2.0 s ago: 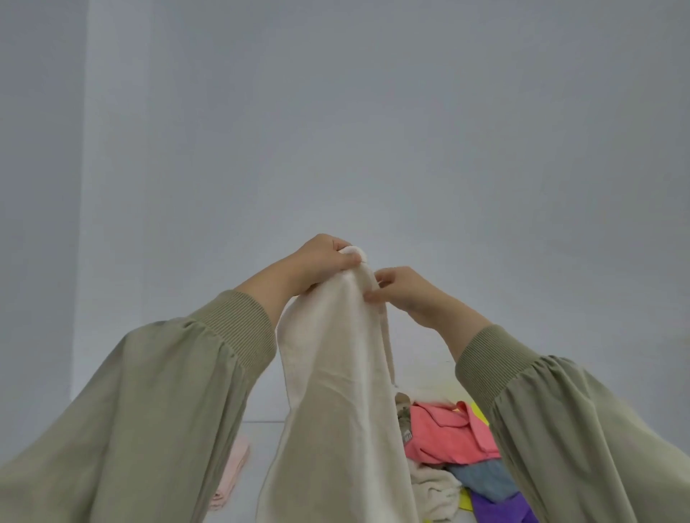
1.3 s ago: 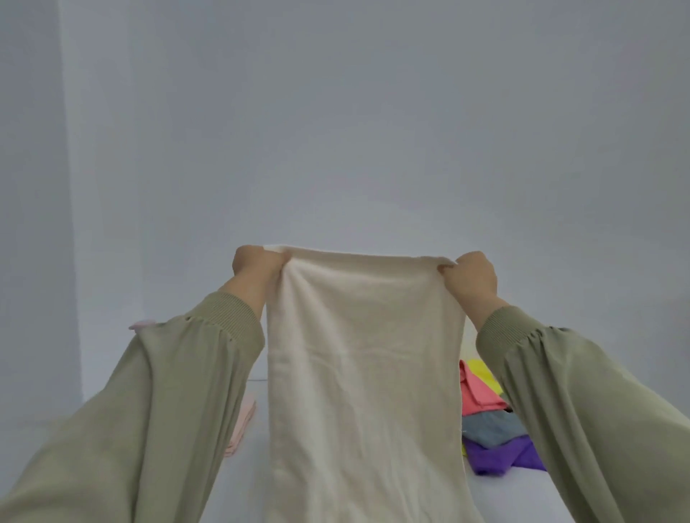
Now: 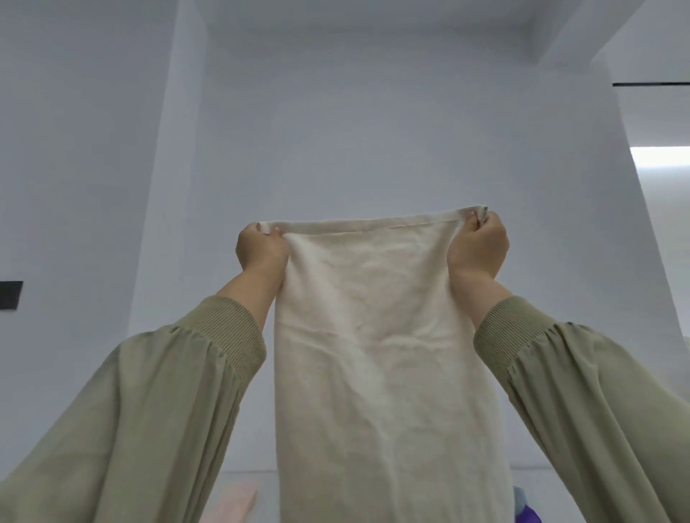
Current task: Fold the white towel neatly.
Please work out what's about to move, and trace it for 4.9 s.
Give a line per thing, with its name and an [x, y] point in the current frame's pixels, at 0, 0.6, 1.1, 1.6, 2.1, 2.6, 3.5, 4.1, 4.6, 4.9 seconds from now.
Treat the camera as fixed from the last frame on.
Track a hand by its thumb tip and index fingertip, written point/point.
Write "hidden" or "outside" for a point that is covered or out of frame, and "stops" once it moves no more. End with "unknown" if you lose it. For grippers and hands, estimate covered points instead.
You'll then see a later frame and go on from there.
cream-white towel with red lettering: [386, 415] [362, 503] [364, 444] outside outside outside outside outside outside outside
left hand: [271, 229]/[275, 234] [291, 363]/[289, 358] [306, 337]/[312, 337] [303, 459]/[305, 450] outside outside outside outside outside outside
right hand: [483, 213]/[469, 229] [419, 356]/[414, 364] [400, 339]/[399, 342] [410, 432]/[414, 431] outside outside outside outside outside outside

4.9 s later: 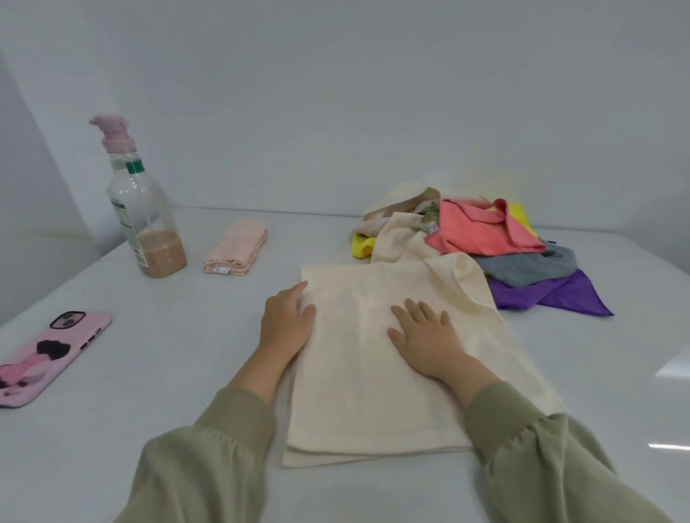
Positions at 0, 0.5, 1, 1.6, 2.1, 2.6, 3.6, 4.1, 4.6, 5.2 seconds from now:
cream-white towel with red lettering: [394, 350] [386, 381] [397, 380] [400, 382] [401, 382] [402, 382] [389, 315] [452, 171] [424, 203] [395, 221]
left hand: [309, 304]/[305, 284] [348, 290]/[339, 284] [386, 319]/[372, 293] [382, 317]/[368, 291] [382, 317]/[368, 291] [379, 317]/[367, 293] [387, 166]/[376, 178] [401, 5]/outside outside/[416, 7] outside
right hand: [390, 329]/[394, 306] [382, 318]/[383, 322] [457, 280]/[450, 264] [429, 311]/[436, 301] [460, 296]/[472, 296] [455, 284]/[460, 283] [417, 192]/[426, 216] [445, 15]/outside [460, 30]/[442, 16] [430, 104]/[435, 124]

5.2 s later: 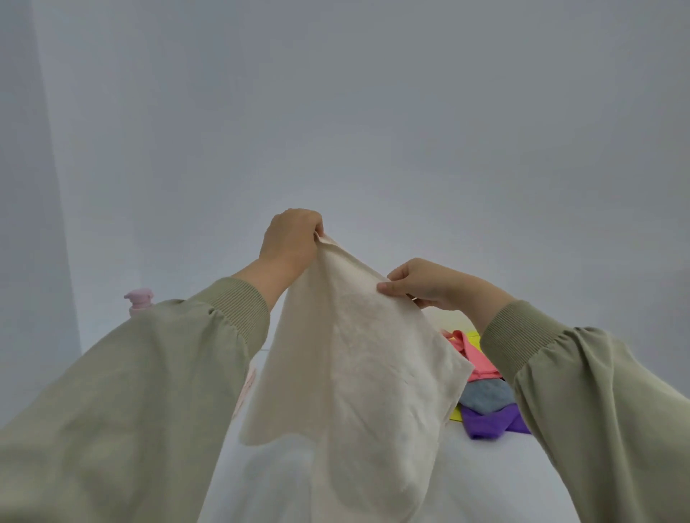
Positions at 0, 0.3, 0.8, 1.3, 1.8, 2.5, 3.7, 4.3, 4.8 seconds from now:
cream-white towel with red lettering: [356, 377] [344, 370] [332, 373] [355, 359] [347, 365] [338, 373] [371, 364] [375, 440] [375, 426]
left hand: [299, 229]/[317, 230] [279, 227]/[298, 227] [264, 246]/[283, 241] [270, 253]/[284, 249] [268, 256]/[278, 254] [264, 268]/[275, 266] [278, 269]/[283, 272] [284, 336]/[286, 338] [285, 366]/[291, 365]
right hand: [376, 288]/[381, 300] [399, 338]/[398, 341] [419, 351]/[427, 356] [460, 299]/[454, 306] [454, 305]/[452, 304] [437, 326]/[433, 335] [472, 270]/[468, 261] [457, 341]/[448, 343] [443, 358]/[442, 356]

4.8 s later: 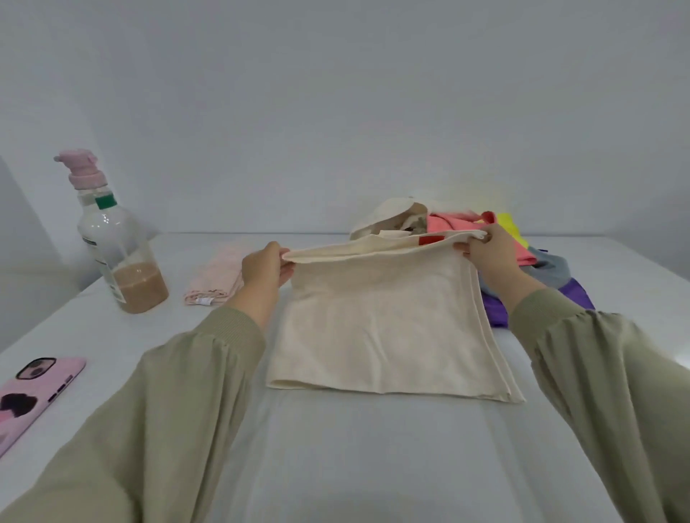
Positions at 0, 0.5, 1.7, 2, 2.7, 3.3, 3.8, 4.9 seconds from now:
cream-white towel with red lettering: [386, 318] [388, 349] [381, 349] [384, 356] [381, 363] [390, 367] [392, 365] [400, 374]
left hand: [280, 252]/[287, 252] [274, 359]/[290, 346] [293, 354]/[307, 334] [287, 362]/[304, 332] [342, 358]/[331, 328] [381, 397]/[373, 371] [373, 406]/[367, 413] [389, 371]/[377, 338]
right hand: [471, 246]/[470, 243] [493, 356]/[481, 351] [489, 349]/[463, 342] [485, 375]/[473, 377] [485, 372]/[472, 375] [462, 378]/[453, 367] [424, 387]/[426, 380] [416, 356]/[420, 331]

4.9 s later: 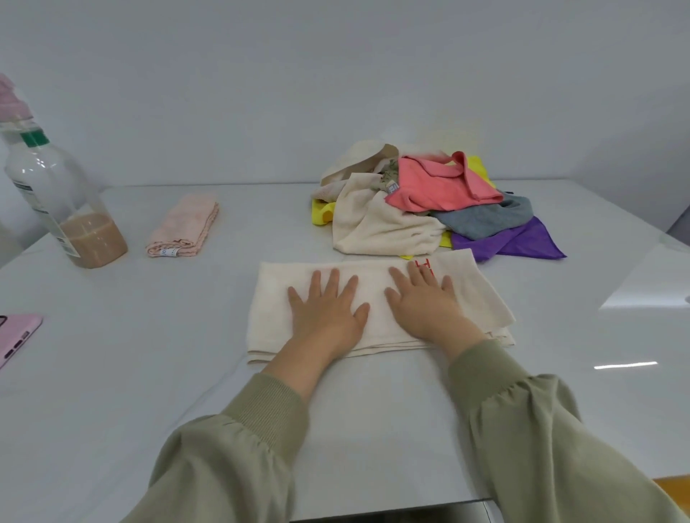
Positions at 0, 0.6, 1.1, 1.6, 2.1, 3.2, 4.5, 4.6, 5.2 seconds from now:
cream-white towel with red lettering: [375, 305] [370, 329] [372, 382] [367, 375] [369, 370] [365, 361] [361, 366] [358, 358] [362, 357]
left hand: [364, 302]/[352, 274] [321, 280]/[312, 269] [342, 299]/[345, 290] [301, 277]/[278, 260] [311, 270]/[287, 251] [287, 263]/[300, 269] [299, 285]/[297, 278] [293, 280]/[297, 273] [311, 289]/[300, 298]
right hand: [390, 288]/[393, 265] [425, 307]/[438, 319] [363, 301]/[399, 313] [374, 277]/[391, 264] [378, 270]/[380, 255] [399, 258]/[384, 262] [396, 287]/[398, 274] [400, 281]/[400, 270] [390, 285]/[396, 285]

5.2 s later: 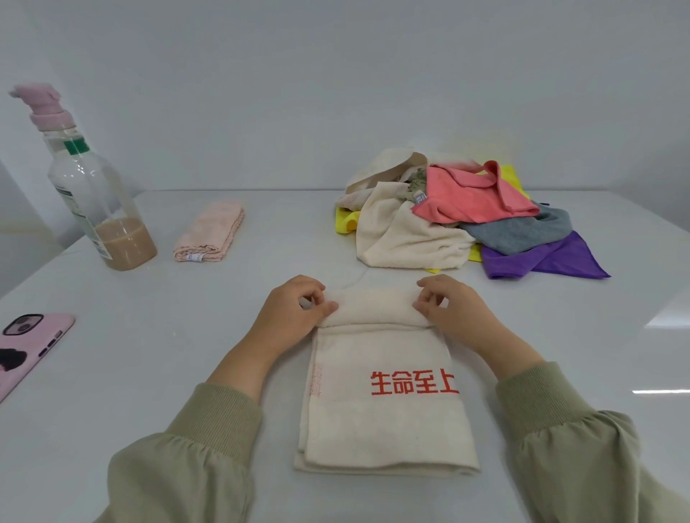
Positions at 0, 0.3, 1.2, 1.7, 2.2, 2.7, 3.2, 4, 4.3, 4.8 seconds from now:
cream-white towel with red lettering: [383, 375] [384, 378] [381, 347] [383, 356] [381, 305] [388, 311] [386, 300] [263, 229] [247, 212] [241, 220]
left hand: [333, 301]/[322, 311] [337, 313]/[328, 301] [316, 308]/[326, 319] [332, 323]/[323, 314] [324, 308]/[325, 298] [377, 301]/[369, 286] [361, 336]/[379, 303] [276, 260]/[267, 229] [259, 242]/[253, 214] [298, 256]/[292, 227]
right hand: [415, 301]/[421, 301] [415, 310]/[427, 286] [421, 312]/[428, 316] [423, 323]/[427, 310] [429, 307]/[434, 288] [409, 291]/[408, 292] [406, 281]/[414, 260] [312, 266]/[316, 254] [310, 262]/[315, 249] [348, 259]/[341, 241]

